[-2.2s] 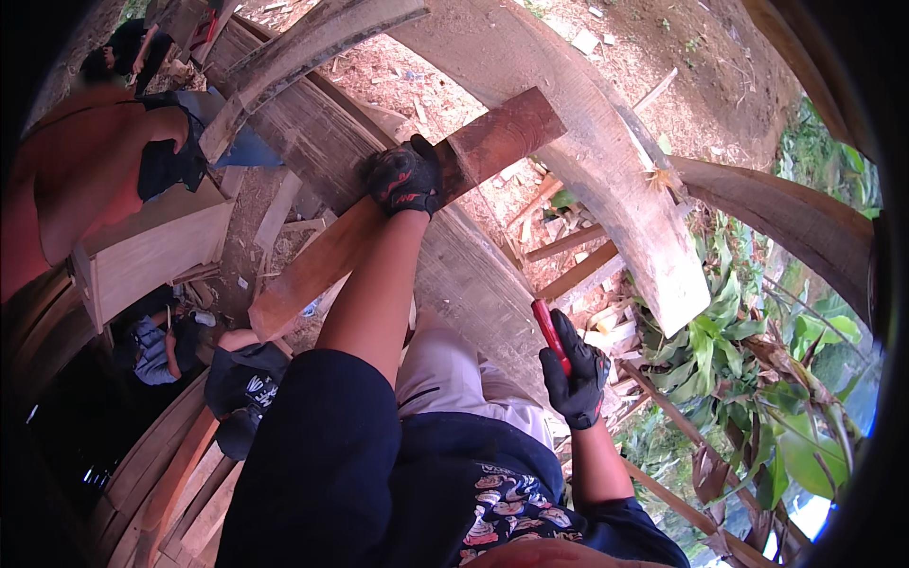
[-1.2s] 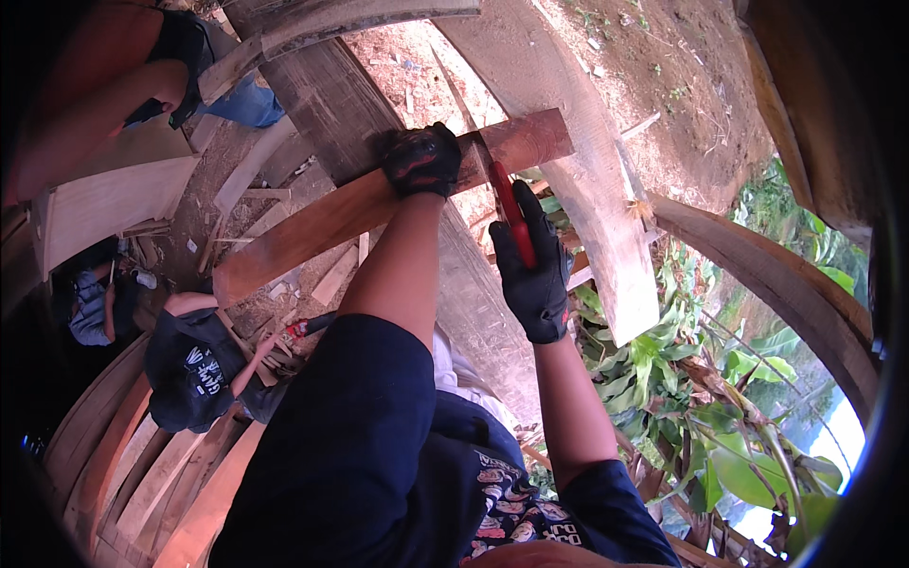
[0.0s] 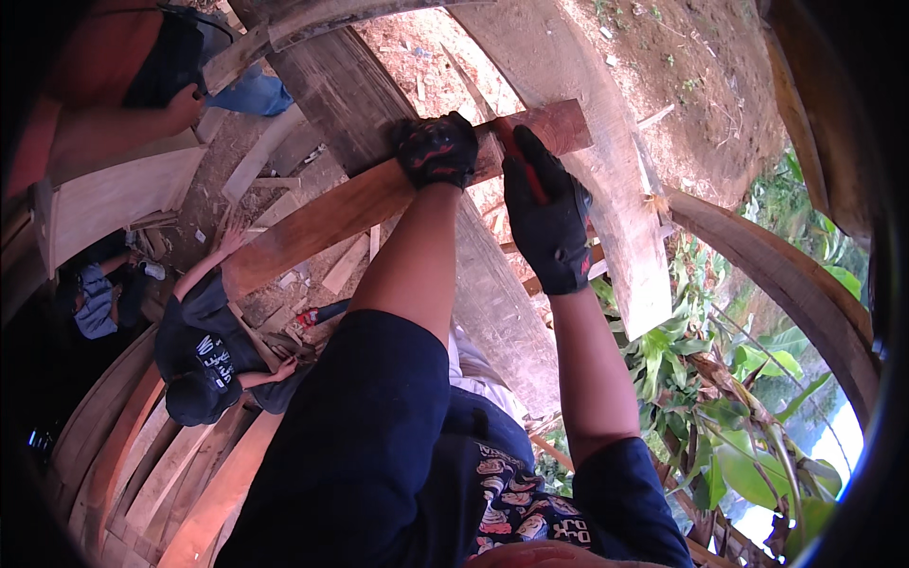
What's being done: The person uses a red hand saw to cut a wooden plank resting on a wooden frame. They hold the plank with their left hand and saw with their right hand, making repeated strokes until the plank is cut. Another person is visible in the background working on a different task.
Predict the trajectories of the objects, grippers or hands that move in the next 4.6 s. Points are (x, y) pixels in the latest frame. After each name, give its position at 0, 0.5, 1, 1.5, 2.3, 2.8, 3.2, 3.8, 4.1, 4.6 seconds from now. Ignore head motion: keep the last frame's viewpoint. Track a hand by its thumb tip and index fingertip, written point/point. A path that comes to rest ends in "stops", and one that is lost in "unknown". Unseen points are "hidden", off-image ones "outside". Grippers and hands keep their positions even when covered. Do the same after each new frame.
red-handled hand saw: (500, 128) (512, 160) (532, 238) (539, 269) (551, 294) (472, 101) (530, 247) (515, 194) (545, 291) (486, 156)
left hand: (448, 117)/(438, 137) (450, 122)/(442, 142) (441, 119)/(430, 140) (445, 117)/(431, 138) (448, 117)/(433, 139) (455, 134)/(445, 140) (451, 120)/(434, 139) (448, 124)/(438, 137) (445, 114)/(430, 132) (447, 123)/(436, 139)
right hand: (518, 185)/(525, 146) (537, 218)/(545, 179) (551, 312)/(562, 257) (545, 337)/(565, 286) (554, 357)/(572, 310) (481, 143)/(485, 108) (548, 328)/(562, 278) (520, 257)/(536, 213) (553, 361)/(569, 318) (511, 214)/(520, 170)

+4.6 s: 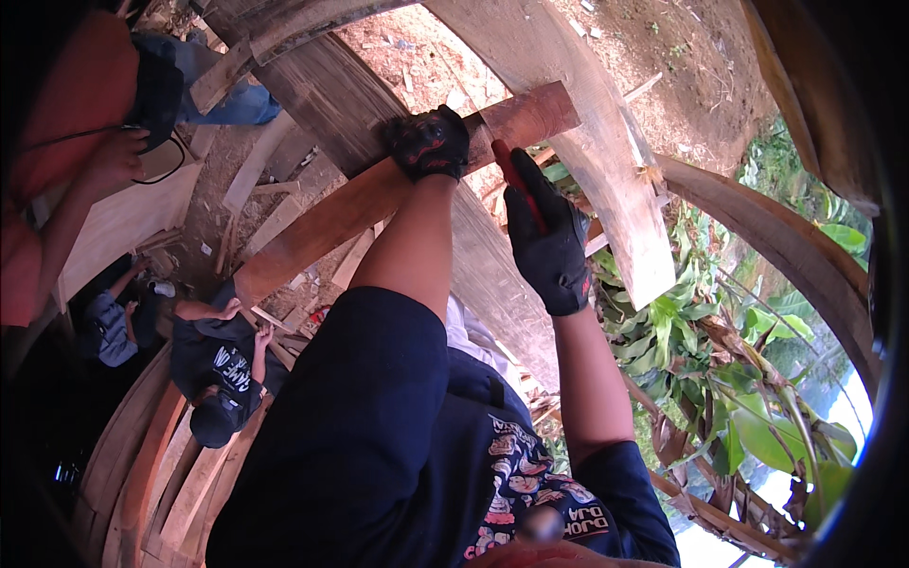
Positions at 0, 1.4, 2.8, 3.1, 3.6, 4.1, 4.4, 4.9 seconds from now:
red-handled hand saw: (497, 146) (520, 143) (507, 101) (522, 120) (485, 84) (506, 101) (492, 88) (476, 82)
left hand: (457, 113)/(447, 128) (465, 128)/(460, 146) (466, 120)/(457, 143) (463, 119)/(456, 142) (467, 119)/(462, 139) (462, 120)/(453, 144) (461, 118)/(452, 138) (468, 121)/(460, 141)
right hand: (523, 201)/(530, 159) (558, 194)/(563, 168) (539, 132)/(532, 103) (562, 146)/(558, 117) (497, 107)/(493, 92) (533, 127)/(529, 104) (524, 109)/(513, 98) (492, 93)/(490, 85)

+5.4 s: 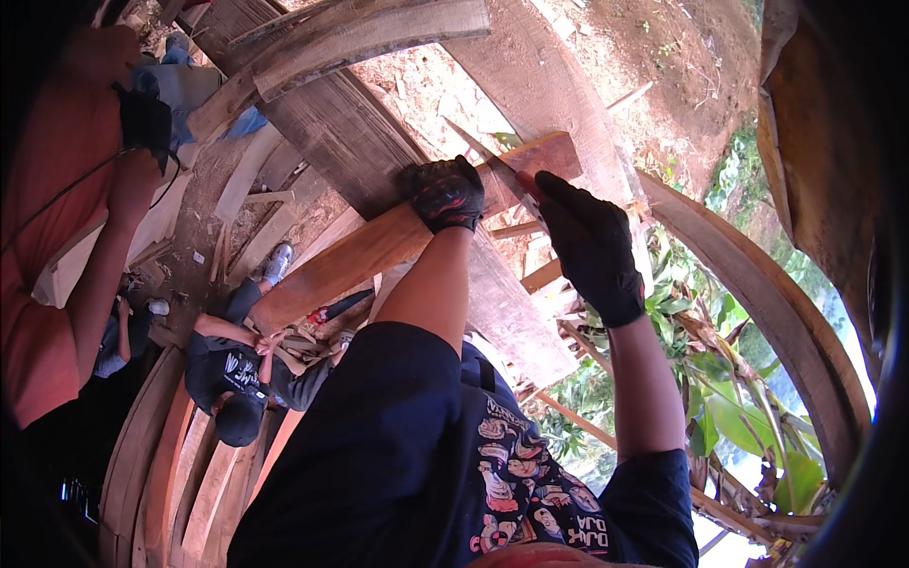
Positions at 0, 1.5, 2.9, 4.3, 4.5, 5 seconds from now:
red-handled hand saw: (517, 185) (493, 148) (548, 223) (522, 208) (529, 224) (524, 249)
curved reddish wooden plank: (405, 227) (414, 226) (410, 223) (402, 230) (411, 235) (412, 248)
left hand: (462, 161)/(451, 179) (466, 158)/(457, 172) (464, 157)/(453, 176) (488, 230)/(472, 195) (493, 232)/(482, 205) (491, 235)/(481, 218)
right hand: (546, 211)/(542, 181) (503, 156)/(507, 151) (588, 245)/(585, 207) (530, 239)/(536, 213) (537, 261)/(545, 233) (534, 291)/(546, 263)

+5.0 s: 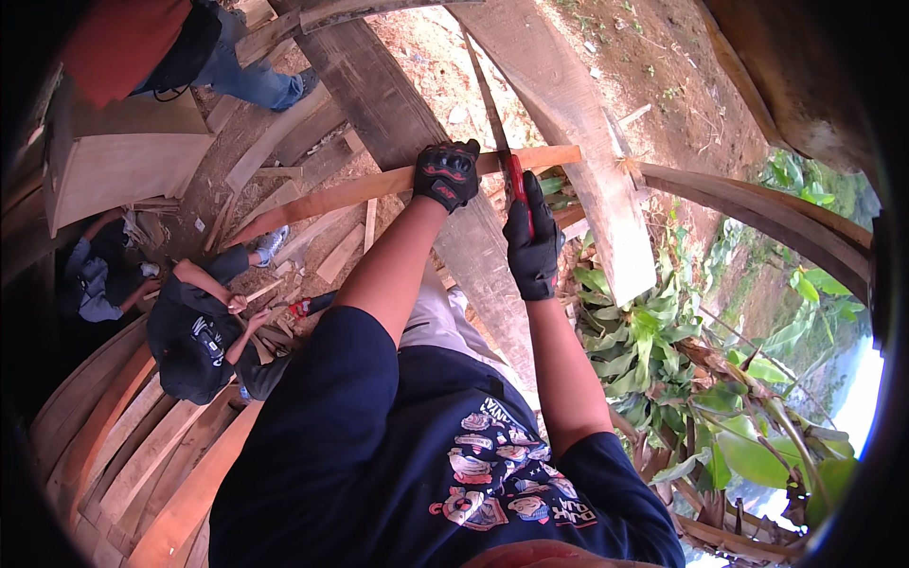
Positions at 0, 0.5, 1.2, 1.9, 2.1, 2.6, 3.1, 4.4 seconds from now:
red-handled hand saw: (506, 156) (524, 242) (532, 202) (510, 162) (557, 270) (502, 138) (516, 173) (517, 192)
left hand: (478, 176)/(469, 157) (472, 170)/(463, 153) (473, 165)/(468, 153) (478, 165)/(472, 151) (478, 168)/(471, 155) (477, 167)/(471, 152) (480, 169)/(472, 158) (476, 185)/(477, 175)
right hand: (517, 205)/(529, 175) (533, 303)/(544, 273) (550, 248)/(555, 221) (534, 204)/(535, 175) (578, 325)/(583, 290) (519, 167)/(517, 140) (543, 208)/(543, 178) (535, 244)/(540, 215)

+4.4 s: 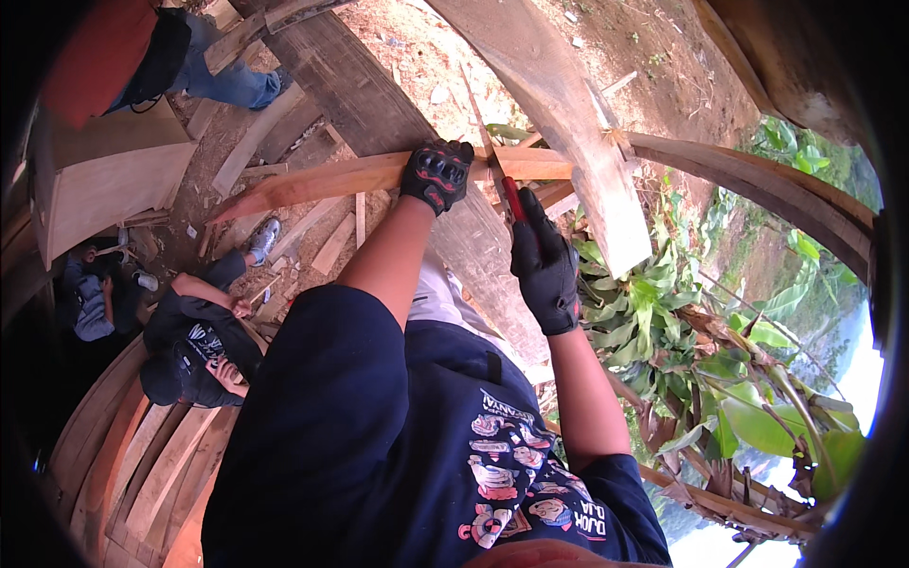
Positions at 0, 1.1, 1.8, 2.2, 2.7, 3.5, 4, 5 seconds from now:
red-handled hand saw: (500, 176) (501, 135) (492, 143) (492, 133) (527, 169) (543, 145) (529, 147) (536, 272)
curved reddish wooden plank: (388, 170) (390, 178) (388, 178) (389, 184) (386, 185) (385, 185) (394, 181) (429, 175)
left hand: (460, 169)/(459, 159) (463, 165)/(460, 158) (462, 173)/(462, 167) (463, 176)/(461, 170) (465, 180)/(463, 168) (460, 180)/(458, 169) (461, 178)/(457, 166) (440, 204)/(441, 137)
right hand: (521, 228)/(525, 198) (529, 153)/(526, 135) (513, 180)/(515, 156) (523, 161)/(515, 138) (571, 207)/(572, 185) (582, 169)/(573, 145) (554, 169)/(552, 146) (534, 327)/(549, 291)

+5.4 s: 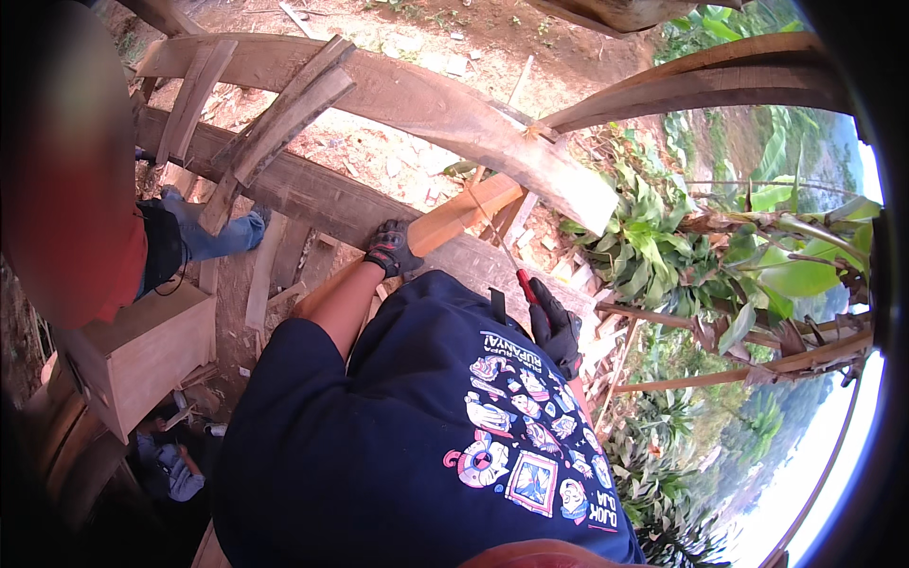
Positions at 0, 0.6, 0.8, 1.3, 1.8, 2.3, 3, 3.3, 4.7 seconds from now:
red-handled hand saw: (514, 264) (509, 247) (507, 230) (514, 232) (523, 216) (447, 166) (464, 192) (485, 215) (472, 202)
curved reddish wooden plank: (413, 239) (398, 203) (395, 198) (396, 215) (383, 224) (385, 218) stops
left hand: (419, 262)/(407, 225) (406, 220)/(385, 181) (407, 216)/(390, 176) (429, 223)/(401, 186) (407, 162)/(404, 181) (403, 162)/(399, 176) stops
right hand: (535, 309)/(536, 283) (527, 285)/(528, 257) (523, 266)/(527, 239) (533, 266)/(534, 242) (560, 253)/(555, 228) (470, 191)/(467, 167) (483, 222)/(481, 198) (506, 246)/(504, 224) (491, 229)/(488, 207)

